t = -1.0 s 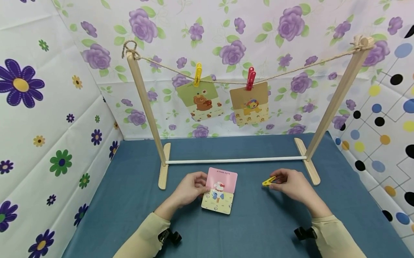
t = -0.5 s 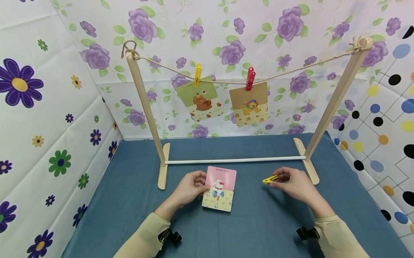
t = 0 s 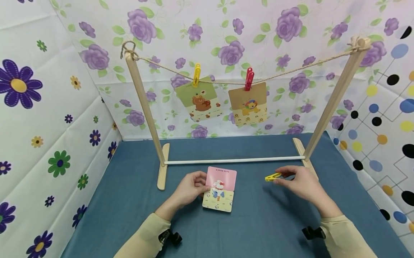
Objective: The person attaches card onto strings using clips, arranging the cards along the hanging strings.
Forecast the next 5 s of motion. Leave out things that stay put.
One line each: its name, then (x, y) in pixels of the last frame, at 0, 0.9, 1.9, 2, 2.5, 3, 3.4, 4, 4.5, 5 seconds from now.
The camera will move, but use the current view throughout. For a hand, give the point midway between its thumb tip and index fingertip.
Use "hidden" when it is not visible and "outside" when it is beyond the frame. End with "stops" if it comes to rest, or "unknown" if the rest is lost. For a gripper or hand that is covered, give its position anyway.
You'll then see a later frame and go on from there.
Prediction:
pink and yellow cartoon card: (219, 189) (220, 190) (222, 188) (223, 188) (227, 184) (232, 180) (237, 176) (243, 171) (248, 169) (253, 164)
yellow clothespin: (273, 177) (280, 170) (287, 158) (289, 157) (294, 153) (299, 149) (301, 146) (306, 140) (313, 134) (319, 129)
left hand: (208, 182) (209, 182) (211, 181) (211, 181) (214, 179) (219, 175) (224, 170) (229, 166) (234, 163) (239, 159)
right hand: (270, 174) (279, 168) (287, 157) (288, 157) (295, 152) (300, 149) (303, 145) (309, 139) (317, 134) (322, 127)

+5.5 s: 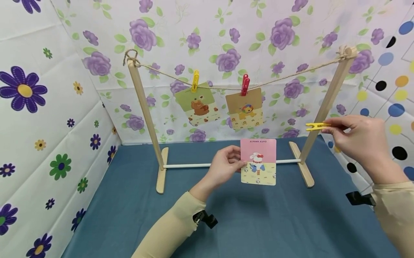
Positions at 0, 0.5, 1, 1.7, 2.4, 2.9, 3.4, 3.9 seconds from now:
pink and yellow cartoon card: (258, 161) (266, 156) (267, 152) (274, 146) (280, 140) (286, 134) (290, 121) (293, 115)
yellow clothespin: (316, 127) (320, 124) (322, 120) (327, 114) (331, 101) (333, 90) (331, 75) (328, 60)
left hand: (243, 157) (250, 152) (252, 148) (258, 142) (263, 136) (269, 131) (273, 120) (276, 113)
right hand: (321, 125) (325, 123) (328, 118) (333, 112) (338, 99) (340, 87) (339, 69) (334, 57)

